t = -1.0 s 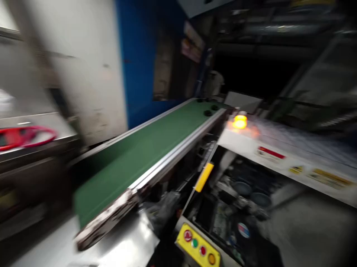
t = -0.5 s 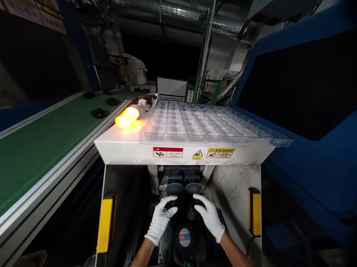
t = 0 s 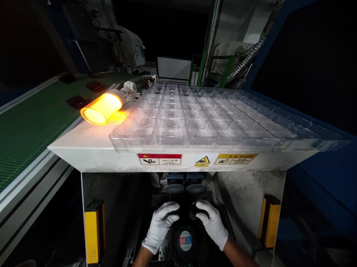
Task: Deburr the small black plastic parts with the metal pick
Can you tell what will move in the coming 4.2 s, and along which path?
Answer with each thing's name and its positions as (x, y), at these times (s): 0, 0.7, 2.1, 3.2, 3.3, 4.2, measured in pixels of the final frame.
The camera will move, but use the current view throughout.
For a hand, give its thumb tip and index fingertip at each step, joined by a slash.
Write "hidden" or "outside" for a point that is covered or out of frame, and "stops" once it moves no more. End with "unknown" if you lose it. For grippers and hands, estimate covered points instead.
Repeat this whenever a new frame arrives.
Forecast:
left hand: (179, 217)/(179, 209) (189, 197)/(185, 204) unknown
right hand: (199, 214)/(196, 206) (190, 199)/(192, 207) unknown

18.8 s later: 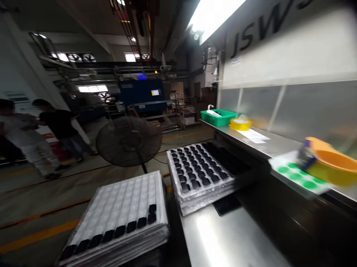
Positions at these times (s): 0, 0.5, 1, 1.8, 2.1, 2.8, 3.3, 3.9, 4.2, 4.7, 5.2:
small black plastic part: hidden (207, 234) (196, 238) outside (213, 265) (199, 265) (202, 250) (209, 238) (208, 250) outside (212, 263)
slim metal pick: hidden hidden outside outside outside (214, 247) outside outside outside outside outside

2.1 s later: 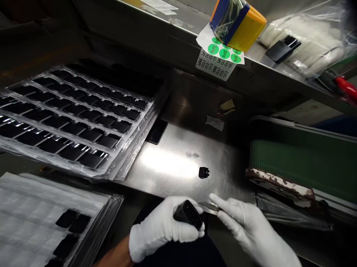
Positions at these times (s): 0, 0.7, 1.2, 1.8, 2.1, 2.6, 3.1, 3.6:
small black plastic part: (189, 214) (180, 242) (176, 227) (167, 191) (171, 201) (195, 230) (199, 232) (199, 219)
slim metal pick: (212, 207) (202, 230) (210, 235) (219, 187) (220, 179) (228, 192) stops
left hand: (202, 243)/(207, 224) outside/(196, 249) (192, 257)/(195, 223) (176, 193)/(178, 195) (170, 191)/(179, 198) (188, 208)/(197, 211) (196, 252)/(201, 220) (197, 233)/(195, 213)
right hand: (221, 215)/(210, 197) (219, 217)/(221, 232) (196, 235)/(193, 207) (205, 212)/(201, 211) (220, 184)/(222, 180) (207, 232)/(193, 219) (198, 260)/(191, 224) (188, 243)/(187, 219)

